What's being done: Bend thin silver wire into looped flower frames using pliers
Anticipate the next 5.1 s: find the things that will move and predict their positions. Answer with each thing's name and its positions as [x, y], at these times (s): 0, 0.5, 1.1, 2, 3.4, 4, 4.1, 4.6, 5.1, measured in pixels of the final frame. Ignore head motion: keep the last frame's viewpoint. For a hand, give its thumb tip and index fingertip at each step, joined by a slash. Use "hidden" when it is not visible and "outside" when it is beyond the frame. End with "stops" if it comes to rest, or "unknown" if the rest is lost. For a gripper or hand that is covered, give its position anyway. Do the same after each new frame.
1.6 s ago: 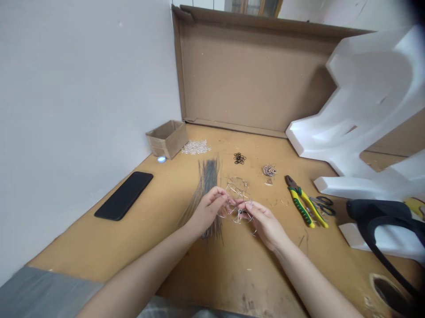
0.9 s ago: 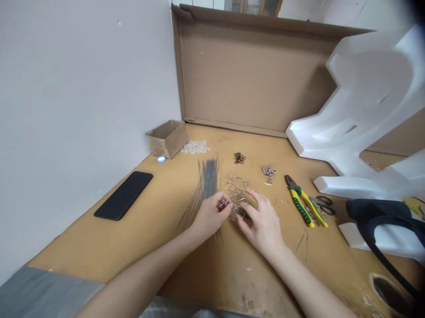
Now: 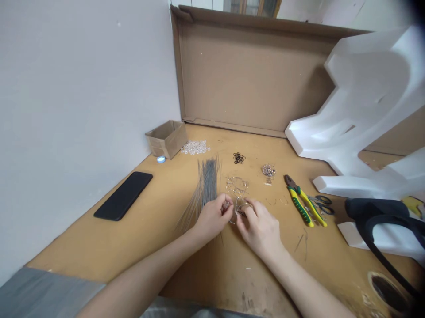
left hand: [232, 207]/[232, 208] [236, 207]/[232, 207] [234, 208]/[230, 207] [232, 205]/[233, 203] [225, 207]/[234, 206] [228, 200]/[231, 197] [228, 201]/[232, 192] [232, 206]/[233, 207] [231, 203]/[231, 204]
right hand: [242, 215]/[241, 214] [242, 214]/[243, 215] [249, 203]/[245, 201] [248, 202]/[242, 204] [256, 198]/[250, 198] [254, 198]/[247, 200] [253, 198]/[246, 201] [245, 204]/[241, 201] [241, 216]/[242, 191]

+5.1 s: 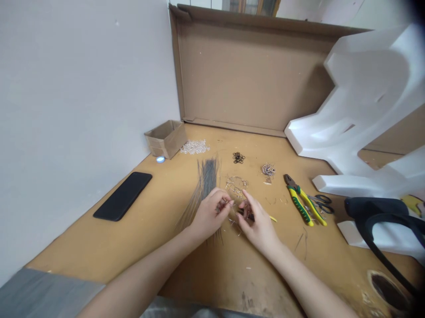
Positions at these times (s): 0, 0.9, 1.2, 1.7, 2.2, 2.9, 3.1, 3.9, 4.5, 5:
left hand: [230, 203]/[231, 204] [230, 202]/[233, 194] [222, 189]/[229, 191] [222, 188]/[231, 195] [228, 196]/[234, 189] [229, 198]/[230, 191] [229, 198]/[230, 191] [230, 201]/[233, 192] [232, 206]/[236, 192] [230, 203]/[235, 202]
right hand: [241, 215]/[241, 191] [248, 205]/[240, 199] [252, 199]/[244, 200] [247, 201]/[239, 203] [250, 199]/[243, 199] [252, 198]/[240, 199] [251, 198]/[240, 199] [249, 202]/[244, 206] [253, 205]/[247, 202] [249, 203]/[245, 208]

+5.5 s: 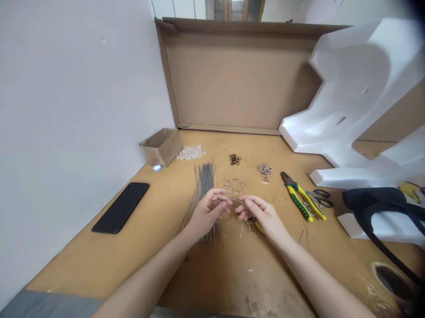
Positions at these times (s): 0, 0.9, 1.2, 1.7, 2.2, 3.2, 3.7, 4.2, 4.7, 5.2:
looped silver wire flower frame: [235, 213] [232, 216] [229, 233] [240, 246] [244, 246] [245, 242] [245, 220] [243, 220] [246, 224] [247, 224]
left hand: [227, 202]/[227, 195] [228, 202]/[227, 201] [228, 205]/[228, 210] [226, 214]/[227, 221] [236, 227]/[231, 232] [235, 226]/[232, 232] [236, 217]/[233, 224] stops
right hand: [246, 201]/[239, 201] [242, 222]/[233, 220] [238, 244]/[228, 247] [258, 221]/[252, 221] [262, 235]/[253, 224] [258, 234]/[250, 226] [262, 221]/[258, 220] [258, 224]/[253, 214] [262, 211]/[260, 217] [263, 208]/[263, 215]

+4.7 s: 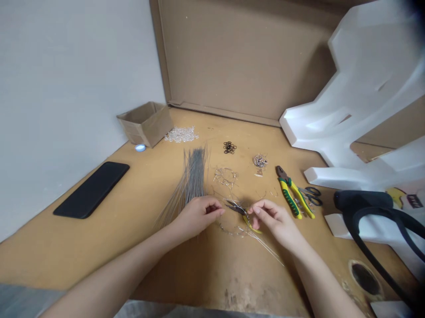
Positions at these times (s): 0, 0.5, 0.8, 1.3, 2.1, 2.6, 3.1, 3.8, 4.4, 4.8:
looped silver wire flower frame: [235, 220] [236, 220] [238, 227] [230, 239] [229, 238] [231, 242] [232, 242] [235, 234] [236, 223] [236, 226]
left hand: [223, 211]/[220, 216] [222, 210]/[219, 216] [224, 211]/[220, 214] [225, 219]/[231, 221] [206, 218]/[218, 218] [210, 221]/[219, 220] [223, 226]/[225, 225] [228, 217]/[228, 221] [226, 212]/[228, 213] [227, 210]/[218, 223]
right hand: [254, 208]/[250, 213] [256, 205]/[254, 212] [254, 207]/[252, 213] [242, 220]/[239, 223] [242, 222]/[238, 223] [242, 221]/[238, 224] [243, 218]/[241, 225] [250, 213]/[247, 216] [246, 224]/[247, 224] [247, 223]/[243, 221]

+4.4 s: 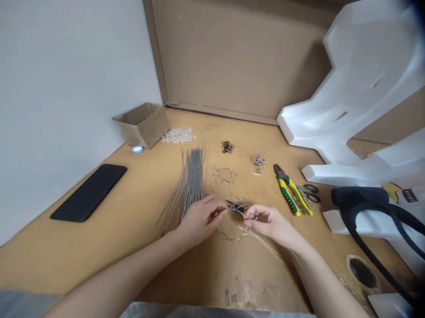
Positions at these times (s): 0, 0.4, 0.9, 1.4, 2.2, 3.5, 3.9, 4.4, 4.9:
left hand: [224, 211]/[227, 213] [225, 210]/[217, 223] [225, 207]/[216, 222] [225, 207]/[225, 212] [224, 206]/[224, 203] [224, 206]/[223, 204] [225, 206]/[224, 204] [228, 214]/[236, 211] [218, 198]/[221, 198]
right hand: [244, 223]/[246, 222] [246, 222]/[242, 220] [245, 223]/[241, 220] [246, 217]/[242, 216] [256, 206]/[250, 207] stops

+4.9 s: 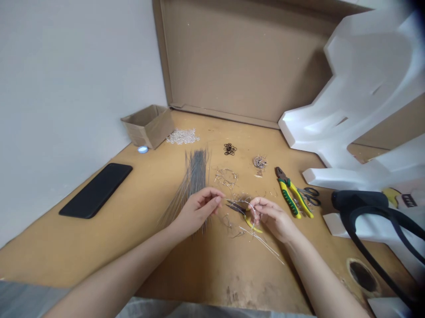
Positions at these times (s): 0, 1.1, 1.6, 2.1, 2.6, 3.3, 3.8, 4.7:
looped silver wire flower frame: [240, 217] [248, 223] [246, 224] [246, 222] [247, 219] [245, 216] [245, 214] [245, 206]
left hand: [221, 198]/[224, 198] [232, 212]/[239, 210] [235, 220]/[236, 216] [233, 216]/[235, 207] [230, 223]/[231, 219] [224, 219]/[231, 224] [233, 222]/[233, 218] [226, 210]/[226, 213]
right hand: [255, 207]/[251, 208] [261, 208]/[258, 209] [258, 210]/[253, 210] [259, 208]/[255, 209] [262, 206]/[257, 206] [261, 204]/[257, 203] [259, 203]/[255, 202] [250, 217]/[256, 184]

